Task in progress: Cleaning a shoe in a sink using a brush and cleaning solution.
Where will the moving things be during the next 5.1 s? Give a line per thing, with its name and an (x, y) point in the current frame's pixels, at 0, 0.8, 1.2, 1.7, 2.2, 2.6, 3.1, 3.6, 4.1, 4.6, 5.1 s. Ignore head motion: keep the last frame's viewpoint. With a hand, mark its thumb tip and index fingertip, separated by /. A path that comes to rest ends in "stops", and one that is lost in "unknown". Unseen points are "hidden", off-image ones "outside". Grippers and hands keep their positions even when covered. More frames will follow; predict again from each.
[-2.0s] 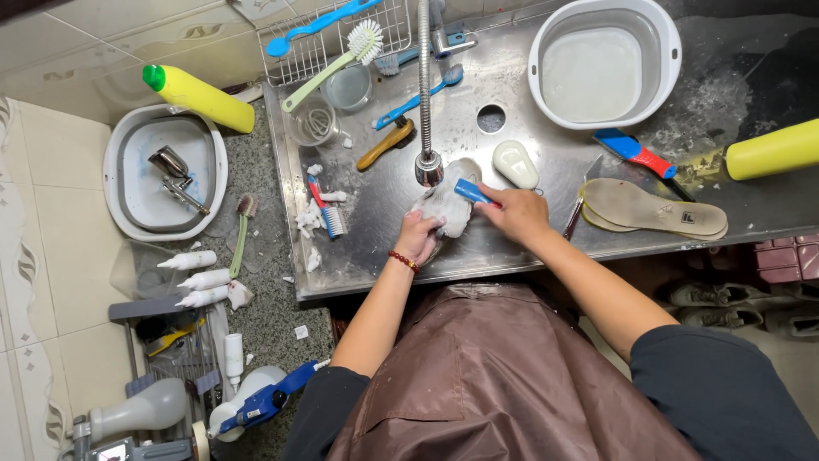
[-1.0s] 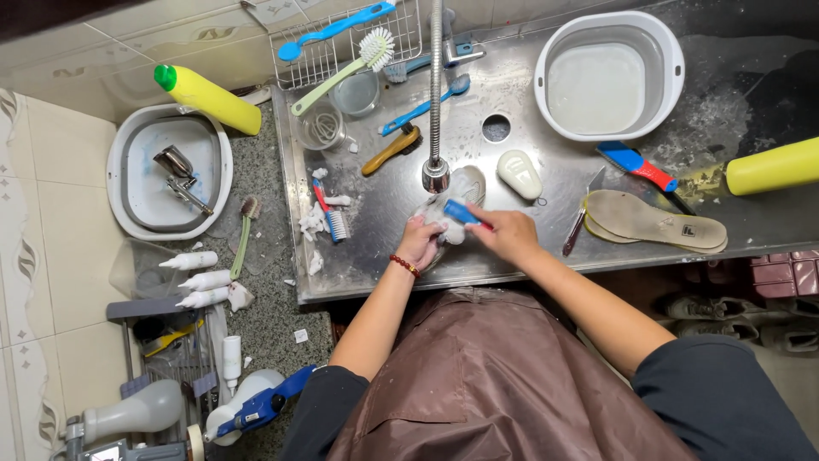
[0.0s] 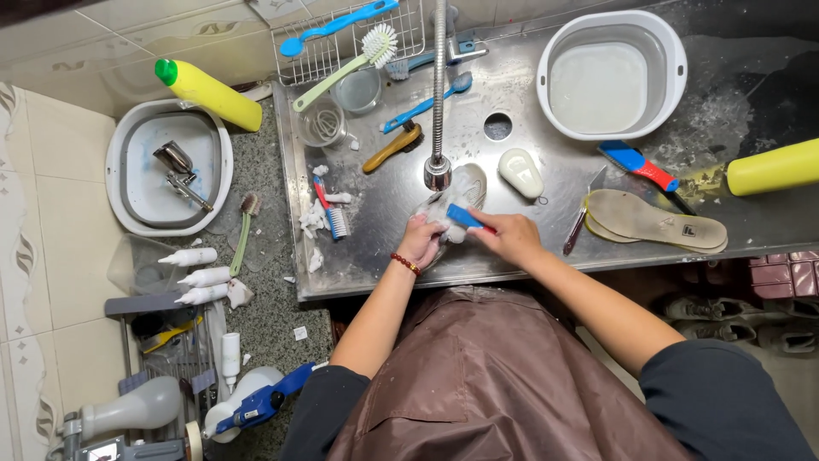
grey sneaker: (456, 205) (456, 206) (450, 204) (450, 203) (451, 218) (464, 219) (467, 219) (470, 225) (468, 225) (462, 219) (465, 213)
blue and red scrub brush: (471, 222) (504, 141) (502, 46) (487, 112) (471, 137) (484, 139) (493, 137) (492, 141) (514, 122) (493, 122) (542, 192)
flexible chrome faucet hose with spray head: (438, 169) (438, 169) (438, 169) (438, 169) (446, 177) (470, 171) (473, 176) (478, 174) (495, 166) (461, 171) (462, 169)
left hand: (444, 225)/(446, 203) (441, 217)/(442, 193) (428, 201)/(432, 188) (437, 199)/(437, 183) (442, 215)/(444, 197) (438, 216)/(449, 204) (452, 225)/(457, 204) (450, 234)/(459, 203) (445, 238)/(454, 208) (450, 209)/(451, 204) (451, 194)/(452, 196)
right hand: (468, 233)/(467, 209) (493, 155)/(501, 156) (496, 35)/(486, 50) (462, 128)/(462, 125) (448, 169)/(440, 156) (466, 161)/(461, 150) (466, 162)/(463, 153) (473, 164)/(470, 156) (488, 150)/(487, 140) (462, 159)/(457, 143) (518, 192)/(519, 209)

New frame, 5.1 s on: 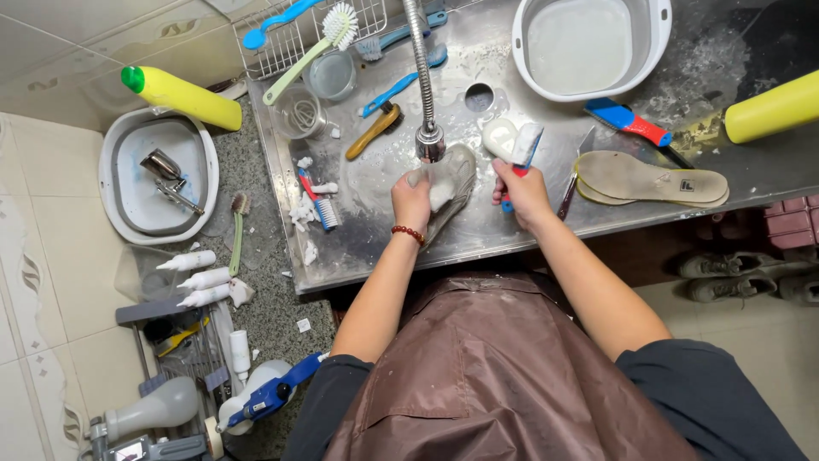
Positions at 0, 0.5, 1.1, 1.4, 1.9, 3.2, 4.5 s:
grey sneaker: (445, 190) (439, 198) (442, 193) (447, 193) (441, 199) (431, 201) (434, 194)
blue and red scrub brush: (521, 160) (512, 184) (488, 183) (493, 179) (487, 169) (482, 169) (420, 59)
left hand: (428, 172)/(431, 174) (422, 201)/(417, 195) (443, 200)/(434, 175) (441, 182)/(434, 170) (436, 180)/(424, 166) (409, 171)/(410, 168) (343, 195)/(341, 214)
right hand: (497, 163)/(499, 180) (497, 193)/(497, 199) (467, 193)/(461, 183) (465, 198)/(464, 177) (456, 186)/(455, 170) (453, 189)/(453, 172) (440, 74)/(427, 49)

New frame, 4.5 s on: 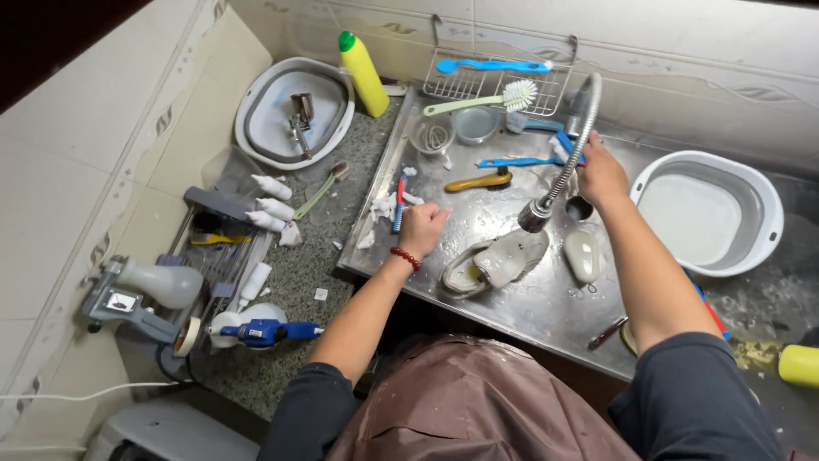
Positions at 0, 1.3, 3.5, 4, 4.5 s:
blue and red scrub brush: (568, 146) (551, 354) (347, 412) (355, 405) (410, 359)
left hand: (447, 209)/(434, 223) (304, 427)/(339, 386) unknown
right hand: (578, 166)/(579, 142) (547, 357)/(538, 362) (343, 419)/(340, 416) (349, 411)/(346, 410) (405, 365)/(400, 368)

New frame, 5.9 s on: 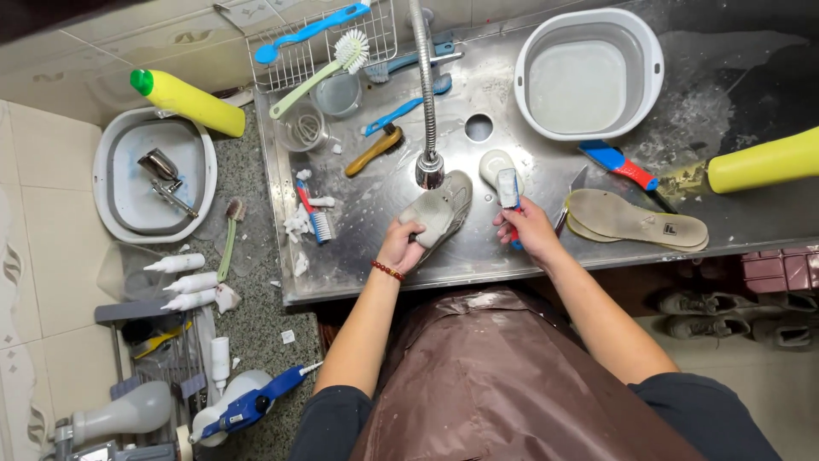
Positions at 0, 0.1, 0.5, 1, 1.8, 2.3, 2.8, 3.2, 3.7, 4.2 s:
grey sneaker: (436, 215) (437, 214) (436, 218) (433, 225) (437, 220) (438, 224) (434, 228) (441, 231) stops
blue and red scrub brush: (511, 200) (508, 195) (502, 150) (465, 74) (455, 153) (450, 159) (458, 170) (470, 199) (511, 172) (460, 73)
flexible chrome faucet hose with spray head: (429, 168) (429, 168) (429, 168) (429, 168) (423, 177) (431, 179) (431, 178) (434, 177) (442, 178) (453, 171)
chrome faucet lever: (445, 58) (445, 58) (445, 58) (440, 79) hidden hidden hidden hidden hidden (445, 97)
left hand: (422, 227)/(428, 201) (421, 229)/(429, 200) (423, 228)/(428, 204) (420, 228)/(427, 209) (416, 206)/(423, 203) (405, 208)/(428, 205) (426, 225)/(422, 201) (441, 191)/(419, 163) (451, 188)/(437, 167) (460, 183)/(447, 154)
right hand: (505, 211)/(498, 206) (504, 205)/(497, 200) (494, 157)/(490, 151) (459, 67)/(459, 68) (444, 161)/(437, 151) (429, 182)/(436, 170) (443, 176)/(440, 166) (462, 201)/(455, 189) (500, 172)/(496, 168) (436, 77)/(442, 75)

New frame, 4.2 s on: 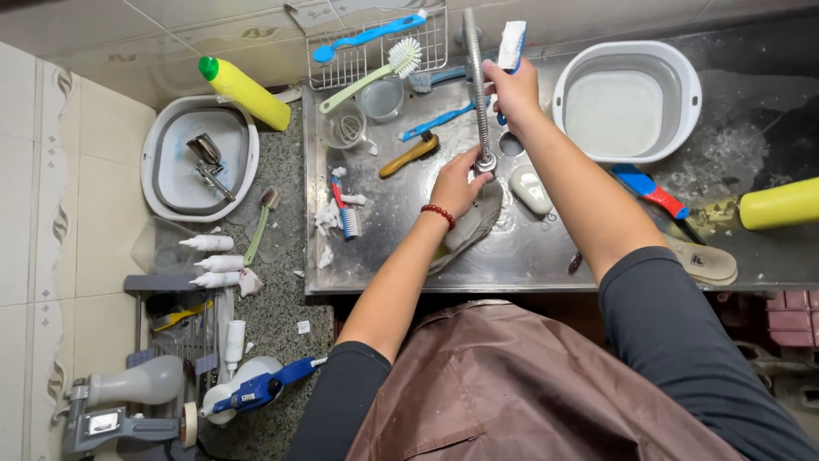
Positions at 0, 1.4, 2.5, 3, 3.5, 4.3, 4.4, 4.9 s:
grey sneaker: (470, 225) (470, 225) (450, 211) (448, 215) (447, 215) (456, 211) stops
blue and red scrub brush: (509, 64) (504, 87) (479, 221) (472, 201) (460, 201) (447, 223) (444, 228) (443, 233)
flexible chrome faucet hose with spray head: (485, 164) (451, 169) stops
chrome faucet lever: (490, 87) (495, 66) (474, 70) stops
left hand: (491, 177)/(483, 146) (447, 195)/(436, 182) (434, 216)/(444, 200) (441, 227)/(443, 200) (440, 234)/(446, 203) (423, 204)/(442, 193) stops
right hand: (483, 65)/(489, 65) (512, 100)/(513, 95) (479, 233)/(481, 207) (467, 205)/(473, 190) (457, 208)/(461, 195) (452, 231)/(453, 209) (448, 240)/(446, 217) (446, 246)/(444, 221)

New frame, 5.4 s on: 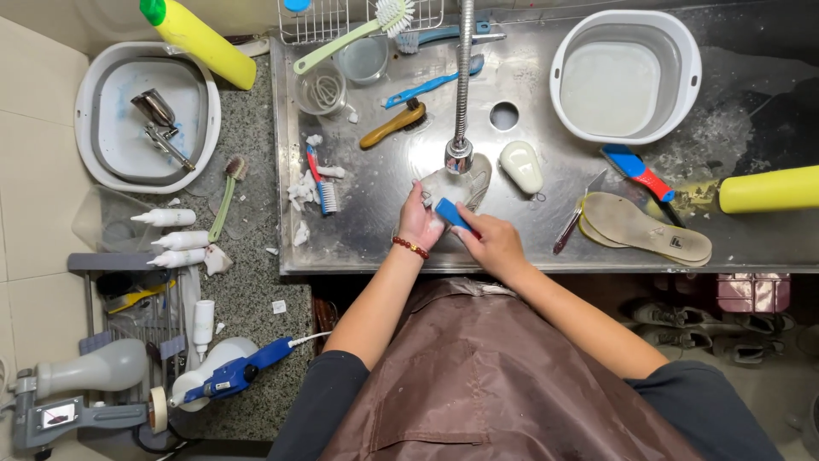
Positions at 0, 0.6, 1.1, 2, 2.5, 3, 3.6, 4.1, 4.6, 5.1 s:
grey sneaker: (456, 192) (453, 193) (452, 192) (462, 186) (437, 202) (442, 197) (445, 202) (454, 227) (454, 224) (459, 220)
blue and red scrub brush: (456, 219) (452, 218) (455, 210) (451, 203) (473, 185) (485, 200) (476, 192) (456, 213) (458, 203) (489, 195)
left hand: (416, 180)/(441, 174) (428, 187)/(435, 179) (428, 187)/(437, 179) (454, 210)/(453, 171) (473, 212)/(468, 181) (469, 205)/(462, 177) (450, 211)/(448, 189) (456, 221)/(458, 213) (458, 218)/(463, 210) (458, 218)/(463, 202)
right hand: (456, 232)/(456, 206) (460, 230)/(450, 207) (462, 223)/(455, 199) (455, 215)/(451, 190) (477, 196)/(477, 175) (491, 186)/(483, 207) (479, 201)/(476, 186) (467, 226)/(459, 203) (464, 213)/(458, 193) (491, 207)/(488, 186)

